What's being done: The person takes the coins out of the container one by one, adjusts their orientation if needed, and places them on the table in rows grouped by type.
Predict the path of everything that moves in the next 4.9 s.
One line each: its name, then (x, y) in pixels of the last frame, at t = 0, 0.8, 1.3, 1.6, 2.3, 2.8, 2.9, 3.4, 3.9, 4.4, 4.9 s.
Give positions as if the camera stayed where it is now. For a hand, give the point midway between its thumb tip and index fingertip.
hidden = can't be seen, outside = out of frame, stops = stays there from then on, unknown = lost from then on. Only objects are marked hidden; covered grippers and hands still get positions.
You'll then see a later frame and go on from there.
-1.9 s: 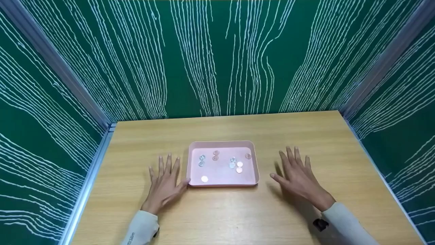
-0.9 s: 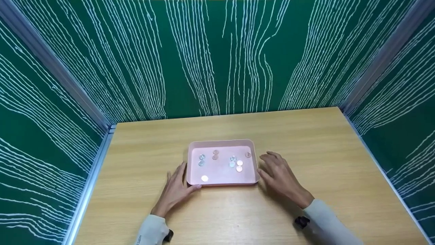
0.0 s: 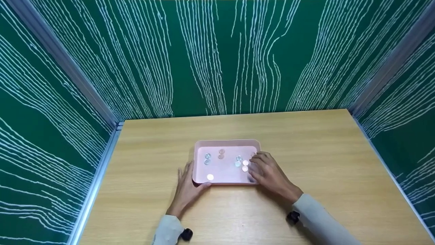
silver coin: (237, 164) (237, 164) (237, 164) (237, 164) (237, 164) (237, 164) (237, 163) (237, 162) (238, 161) (255, 157) (267, 159)
right hand: (258, 165) (248, 162) (245, 163) (246, 163) (246, 163) (247, 163) (247, 162) (246, 163) (245, 160) (262, 157) (274, 158)

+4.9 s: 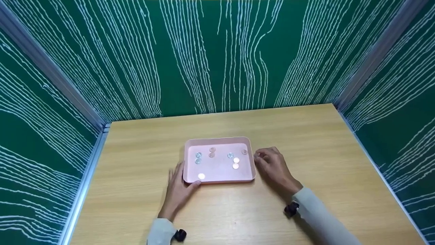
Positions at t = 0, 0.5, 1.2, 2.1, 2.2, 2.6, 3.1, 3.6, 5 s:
right hand: (263, 154) (274, 157) (273, 157) (273, 156) (273, 156) (271, 154) (260, 151) (250, 153) (240, 155)

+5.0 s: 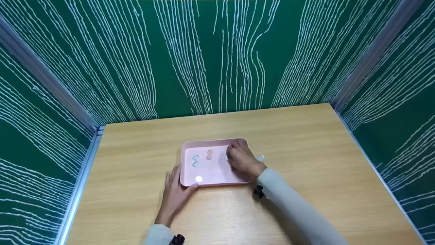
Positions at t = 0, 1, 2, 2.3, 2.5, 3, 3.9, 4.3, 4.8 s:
silver coin: (227, 157) (228, 156) (247, 153) (257, 155) (263, 156) (268, 156) stops
right hand: (238, 156) (234, 158) (257, 152) (267, 153) (272, 154) (277, 155) (279, 155) (279, 156) (275, 156)

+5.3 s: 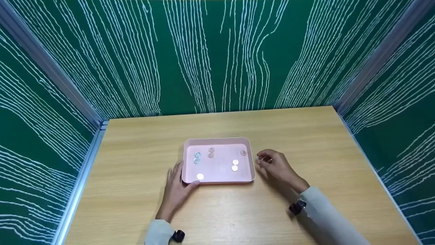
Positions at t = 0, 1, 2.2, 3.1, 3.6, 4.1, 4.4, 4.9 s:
copper coin: (235, 162) (235, 162) (234, 163) (238, 158) (255, 154) (261, 163) (263, 166) (264, 166)
right hand: (266, 158) (249, 160) (245, 161) (245, 157) (265, 154) (270, 163) (272, 164) (275, 164)

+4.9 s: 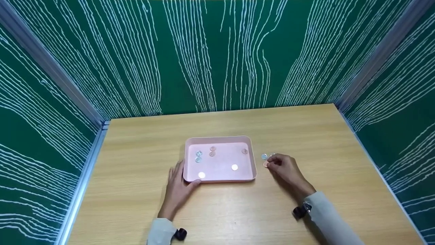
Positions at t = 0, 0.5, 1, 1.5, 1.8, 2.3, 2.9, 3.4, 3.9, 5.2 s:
copper coin: (235, 167) (235, 167) (235, 167) (235, 167) (235, 167) (235, 167) (235, 167) (235, 167) (234, 165) (246, 161)
right hand: (276, 163) (276, 162) (270, 160) (258, 161) (251, 163) (244, 165) (242, 165) (244, 166) (243, 165) (254, 162)

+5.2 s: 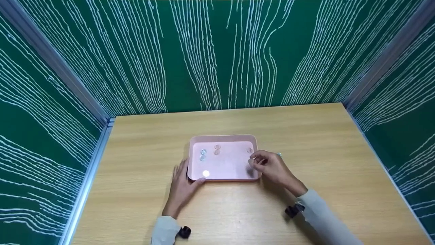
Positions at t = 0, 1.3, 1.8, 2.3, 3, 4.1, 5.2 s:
copper coin: (251, 161) (279, 164) (279, 163) (279, 164) hidden hidden hidden
right hand: (259, 161) (287, 161) (288, 161) (288, 161) (275, 155) (257, 150) (255, 152)

